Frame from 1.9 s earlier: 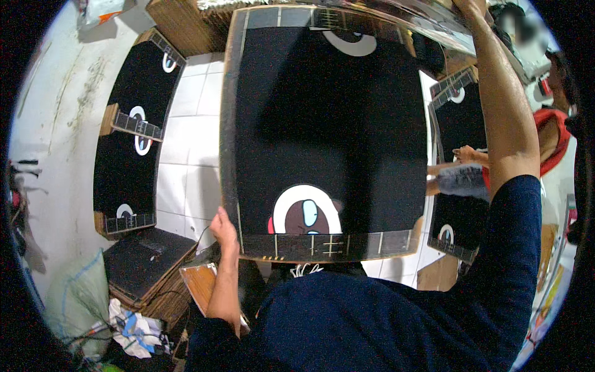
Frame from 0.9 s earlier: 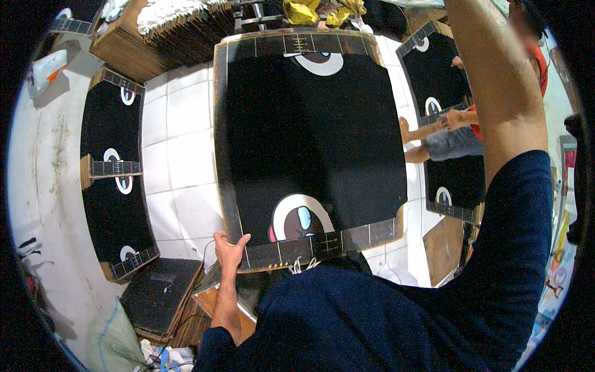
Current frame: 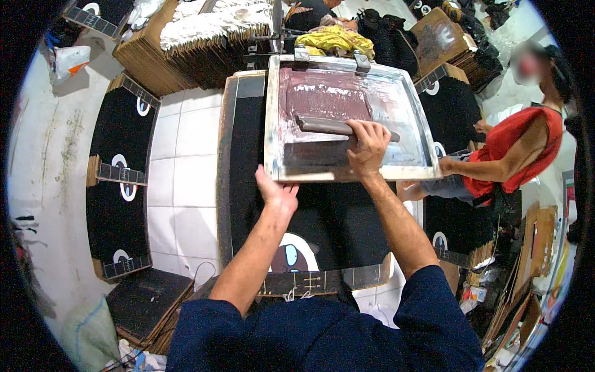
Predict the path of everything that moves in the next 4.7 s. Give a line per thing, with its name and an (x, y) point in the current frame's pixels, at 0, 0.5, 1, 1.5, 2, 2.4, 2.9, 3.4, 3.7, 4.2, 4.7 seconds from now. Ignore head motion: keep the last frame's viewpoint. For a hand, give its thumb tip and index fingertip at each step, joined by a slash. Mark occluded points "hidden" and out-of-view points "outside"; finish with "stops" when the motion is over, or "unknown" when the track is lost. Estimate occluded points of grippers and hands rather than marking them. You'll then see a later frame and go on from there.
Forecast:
ink-stained screen printing frame: (349, 119) (339, 127) (339, 127) (339, 127) (343, 128) (340, 125) (342, 128) (352, 124) (361, 74) (381, 29) (378, 20)
squeegee: (344, 127) (326, 81) (331, 92) (331, 125) (333, 106) (331, 105) (329, 116) (349, 146) (355, 31) outside outside
left hand: (258, 161)/(277, 157) (292, 199)/(262, 172) (292, 199)/(264, 173) (290, 198)/(264, 171) (292, 193)/(260, 162) (293, 192)/(258, 160) (291, 192)/(256, 160) (289, 178)/(253, 143) (252, 116)/(201, 102) (243, 269)/(241, 269) (260, 271)/(259, 267)
right hand: (350, 136)/(349, 118) (328, 87)/(329, 75) (333, 101)/(332, 87) (336, 129)/(334, 119) (333, 112)/(333, 102) (332, 111)/(331, 99) (333, 121)/(328, 110) (355, 149)/(348, 135) (380, 55)/(376, 30) outside outside

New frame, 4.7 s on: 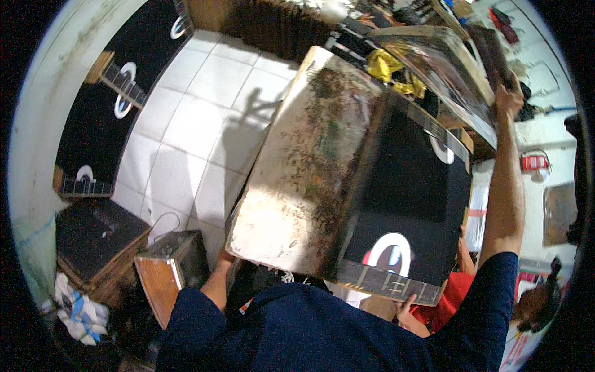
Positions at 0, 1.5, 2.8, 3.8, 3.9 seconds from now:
ink-stained screen printing frame: (444, 74) (430, 51) (449, 77) (438, 82) (437, 80)
squeegee: (495, 63) (490, 42) hidden hidden hidden
board with black eye-print fabric: hidden (293, 128) (326, 156) (329, 184) (329, 184)
left hand: (238, 244)/(236, 239) (261, 213)/(262, 203) (203, 191)/(209, 200) (243, 219)/(220, 210) (243, 218)/(221, 209)
right hand: (495, 71)/(506, 67) (491, 56)/(499, 49) (499, 67)/(505, 61) (494, 65)/(501, 55) (495, 65)/(501, 55)

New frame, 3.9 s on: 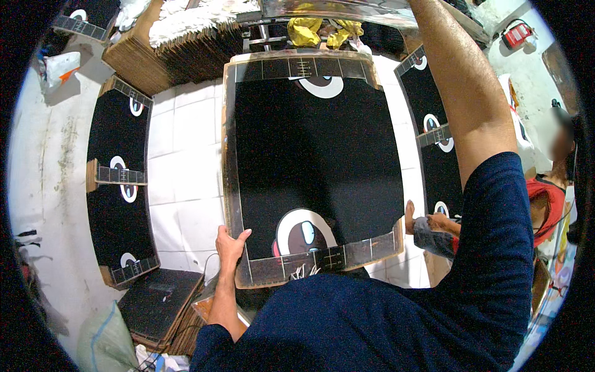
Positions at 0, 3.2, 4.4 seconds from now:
ink-stained screen printing frame: (358, 9) outside (339, 100)
left hand: (249, 231)/(229, 232) (377, 104)/(372, 85) (297, 167)/(271, 141)
right hand: outside outside (332, 91)/(330, 82)

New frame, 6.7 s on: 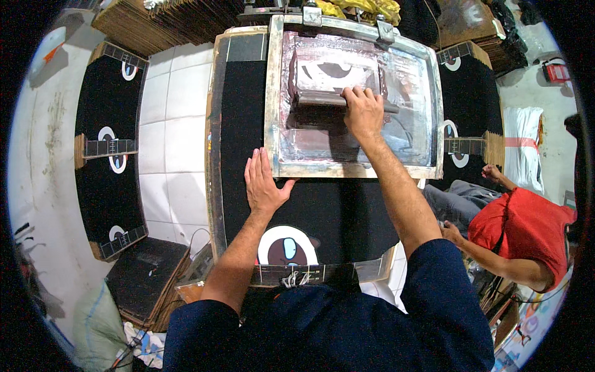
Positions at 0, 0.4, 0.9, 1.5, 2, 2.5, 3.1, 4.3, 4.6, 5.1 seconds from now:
ink-stained screen printing frame: (353, 100) (352, 100) (351, 97) (353, 100) (371, 87) (413, 11) outside outside outside outside
squeegee: (346, 100) (347, 96) (347, 83) (346, 96) (372, 114) outside hidden hidden hidden hidden
board with black eye-print fabric: hidden hidden hidden hidden hidden hidden (243, 185) (148, 261) (243, 269) (263, 175)
left hand: (294, 179)/(263, 148) (295, 174)/(257, 148) (295, 177)/(252, 155) (293, 176)/(253, 154) (306, 159)/(249, 123) (210, 180)/(210, 182) (256, 243)/(247, 234) (137, 281)/(132, 280) (334, 317)/(341, 312) (279, 244)/(263, 231)
right hand: (352, 104)/(346, 94) (357, 99)/(350, 87) (352, 92)/(352, 77) (353, 103)/(348, 89) (385, 130)/(387, 109) outside unknown

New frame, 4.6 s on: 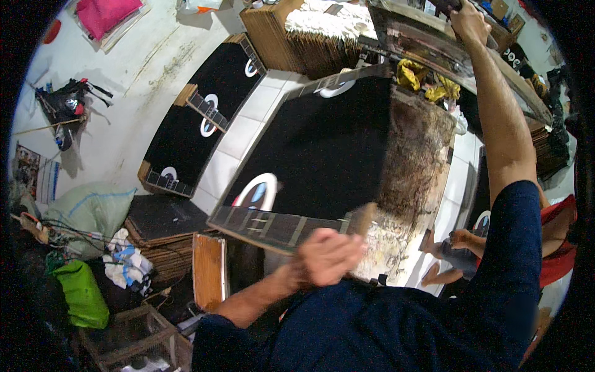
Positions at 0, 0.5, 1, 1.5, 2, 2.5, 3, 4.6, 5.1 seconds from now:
ink-stained screen printing frame: (446, 51) (447, 58) (446, 68) (431, 65) (424, 59) (425, 61) (437, 56) hidden hidden
board with black eye-print fabric: (311, 158) (332, 162) (341, 171) (378, 201) (366, 191) (365, 189) (368, 188) (372, 178) (372, 178)
left hand: (346, 258)/(357, 246) (318, 221)/(312, 204) (231, 187)/(236, 196) (265, 198)/(268, 209) (273, 211)/(263, 208) (274, 206)/(262, 200) (274, 209)/(259, 202) (414, 122)/(409, 100) (442, 171)/(447, 158)
right hand: (452, 8)/outside (452, 20)/(458, 8) (464, 29)/(468, 18) (461, 21)/(468, 14) (458, 14)/(465, 8) (460, 7)/outside (461, 0)/outside unknown

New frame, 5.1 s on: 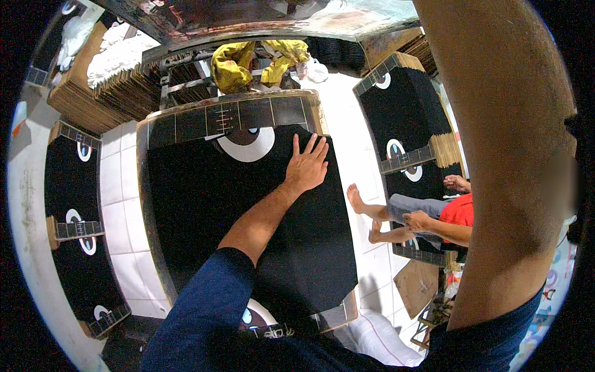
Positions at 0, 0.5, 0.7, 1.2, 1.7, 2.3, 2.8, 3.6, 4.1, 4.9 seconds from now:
ink-stained screen printing frame: hidden (269, 19) (275, 25) (268, 12) (281, 155) (273, 163) stops
squeegee: hidden hidden hidden hidden (261, 195) (257, 133) (234, 115) (245, 118) (275, 132) (251, 99)
left hand: (326, 164)/(325, 144) (343, 258)/(351, 236) (344, 270)/(351, 246) (345, 262)/(352, 241) (162, 239)/(183, 216) (235, 252)/(192, 229) (229, 254)/(191, 233) (224, 255)/(189, 233) (221, 253)/(186, 232) unknown

